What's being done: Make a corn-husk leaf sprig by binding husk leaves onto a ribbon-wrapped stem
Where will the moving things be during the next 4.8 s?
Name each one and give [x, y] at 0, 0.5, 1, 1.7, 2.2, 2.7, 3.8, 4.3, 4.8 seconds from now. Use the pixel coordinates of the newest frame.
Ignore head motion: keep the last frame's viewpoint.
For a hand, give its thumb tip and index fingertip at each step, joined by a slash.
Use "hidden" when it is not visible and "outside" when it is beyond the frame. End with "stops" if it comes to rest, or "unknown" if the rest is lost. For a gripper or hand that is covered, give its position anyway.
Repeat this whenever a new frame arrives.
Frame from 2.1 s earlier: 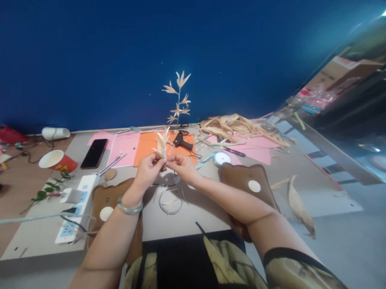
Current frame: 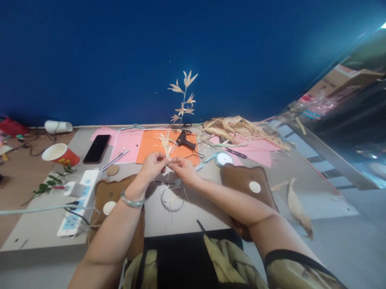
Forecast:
light blue ribbon strip: [207, 160] [207, 159] [208, 160] [208, 160] [209, 160] [209, 160] [190, 179] [186, 175] [187, 174]
right hand: [167, 162]/[170, 166] [167, 164]/[171, 166] [168, 166]/[171, 166] [169, 162]/[170, 165] [169, 160]/[172, 163] [172, 160]/[174, 163] [173, 162]/[177, 162] [173, 168]/[173, 159] [171, 163]/[173, 165]

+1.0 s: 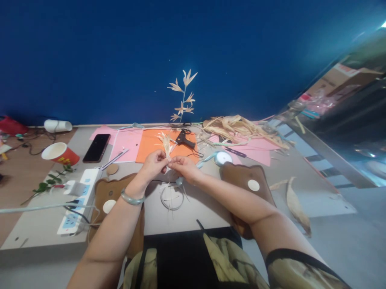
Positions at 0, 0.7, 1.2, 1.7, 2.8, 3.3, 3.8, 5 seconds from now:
corn-husk leaf sprig on a thin stem: [166, 149] [164, 148] [164, 146] [167, 143] [166, 143] [168, 143] stops
light blue ribbon strip: [207, 158] [207, 159] [208, 158] [208, 159] [189, 177] [185, 173] stops
left hand: [173, 158]/[165, 160] [172, 154]/[165, 158] [173, 154]/[167, 155] [172, 156]/[171, 161] [172, 154]/[167, 156] [174, 154]/[167, 157] [172, 155]/[165, 156] [172, 155]/[176, 153]
right hand: [167, 165]/[170, 165] [168, 161]/[169, 164] [168, 159]/[171, 162] [171, 159]/[174, 161] [172, 160]/[176, 161] [173, 166]/[172, 158] [170, 161]/[172, 164] [170, 157]/[176, 161]

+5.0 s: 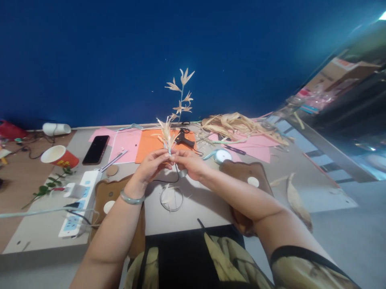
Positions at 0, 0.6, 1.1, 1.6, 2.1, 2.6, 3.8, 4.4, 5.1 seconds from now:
corn-husk leaf sprig on a thin stem: [167, 140] [164, 139] [162, 140] [168, 139] [163, 139] [165, 139] [155, 133] [166, 136] [165, 138]
light blue ribbon strip: [186, 173] [185, 175] [185, 174] [187, 175] [174, 157] [175, 158] hidden [234, 145] [227, 142]
left hand: [171, 155]/[175, 152] [172, 154]/[168, 157] [171, 152]/[166, 155] [173, 156]/[175, 155] [171, 153]/[167, 154] [169, 153]/[168, 152] [161, 148]/[159, 148] [168, 152]/[167, 151] [170, 152]/[166, 154]
right hand: [169, 157]/[175, 161] [168, 158]/[174, 161] [168, 158]/[170, 160] [172, 156]/[177, 160] [170, 156]/[176, 161] [179, 156]/[183, 158] unknown

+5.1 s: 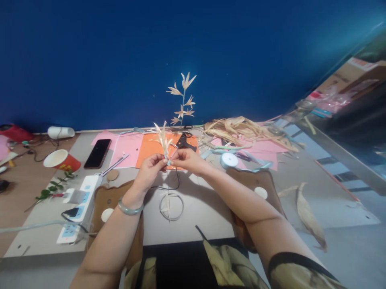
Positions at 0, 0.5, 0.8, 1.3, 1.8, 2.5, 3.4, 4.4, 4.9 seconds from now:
light blue ribbon strip: [229, 150] [223, 150] [214, 152] stops
left hand: [169, 159]/[166, 161] [171, 161]/[165, 165] [171, 163]/[164, 167] [172, 164]/[172, 159] [170, 159]/[168, 165] [172, 161]/[166, 164] [171, 161]/[169, 164] [173, 162]/[170, 160] [174, 160]/[176, 165]

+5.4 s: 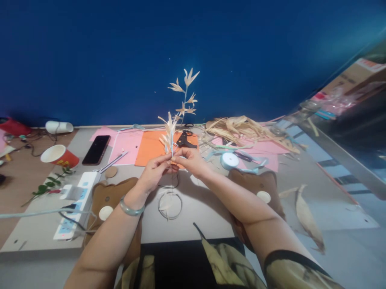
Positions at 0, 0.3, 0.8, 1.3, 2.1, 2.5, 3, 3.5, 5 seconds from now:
corn-husk leaf sprig on a thin stem: [170, 138] [167, 140] [166, 140] [161, 143] [168, 139] [167, 139] [161, 137] [149, 135] [150, 135]
light blue ribbon strip: [214, 153] [214, 152] [213, 153] [212, 155] [212, 154] [212, 155] [174, 161] [175, 165] [190, 174]
left hand: [174, 161]/[178, 155] [172, 159]/[176, 152] [171, 159]/[170, 159] [172, 159]/[165, 162] [173, 161]/[174, 156] [171, 159]/[170, 159] [166, 155]/[163, 154] [156, 150]/[154, 150] [161, 152]/[158, 151]
right hand: [171, 158]/[174, 158] [170, 160]/[173, 162] [168, 164]/[172, 164] [167, 166]/[170, 166] [170, 160]/[172, 161] [168, 161]/[172, 160] [172, 163]/[173, 166] [175, 147]/[173, 148] [163, 156]/[167, 158]

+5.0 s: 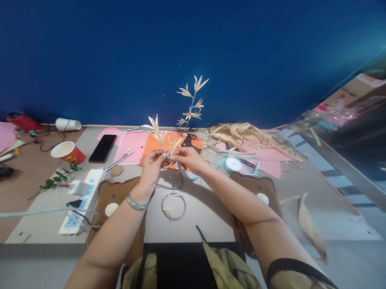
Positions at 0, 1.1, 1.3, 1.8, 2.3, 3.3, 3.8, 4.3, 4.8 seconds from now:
corn-husk leaf sprig on a thin stem: [159, 136] [163, 139] [165, 140] [166, 138] [165, 138] [171, 140] [167, 139] [170, 141] [170, 141]
light blue ribbon strip: [195, 176] [215, 166] [216, 166] [193, 175] [191, 178] [181, 164] [193, 174] [192, 175] [193, 179]
left hand: [168, 153]/[165, 152] [172, 157]/[169, 156] [174, 161]/[170, 156] [176, 163]/[172, 155] [176, 162]/[172, 154] [178, 165]/[175, 157] [177, 164]/[173, 157] [177, 164]/[173, 158] [174, 162]/[172, 157]
right hand: [170, 157]/[173, 159] [169, 159]/[175, 153] [171, 160]/[174, 156] [173, 160]/[175, 158] [173, 160]/[175, 158] [178, 161]/[179, 162] [175, 161]/[180, 161] [174, 161]/[178, 161] [172, 160]/[175, 161]

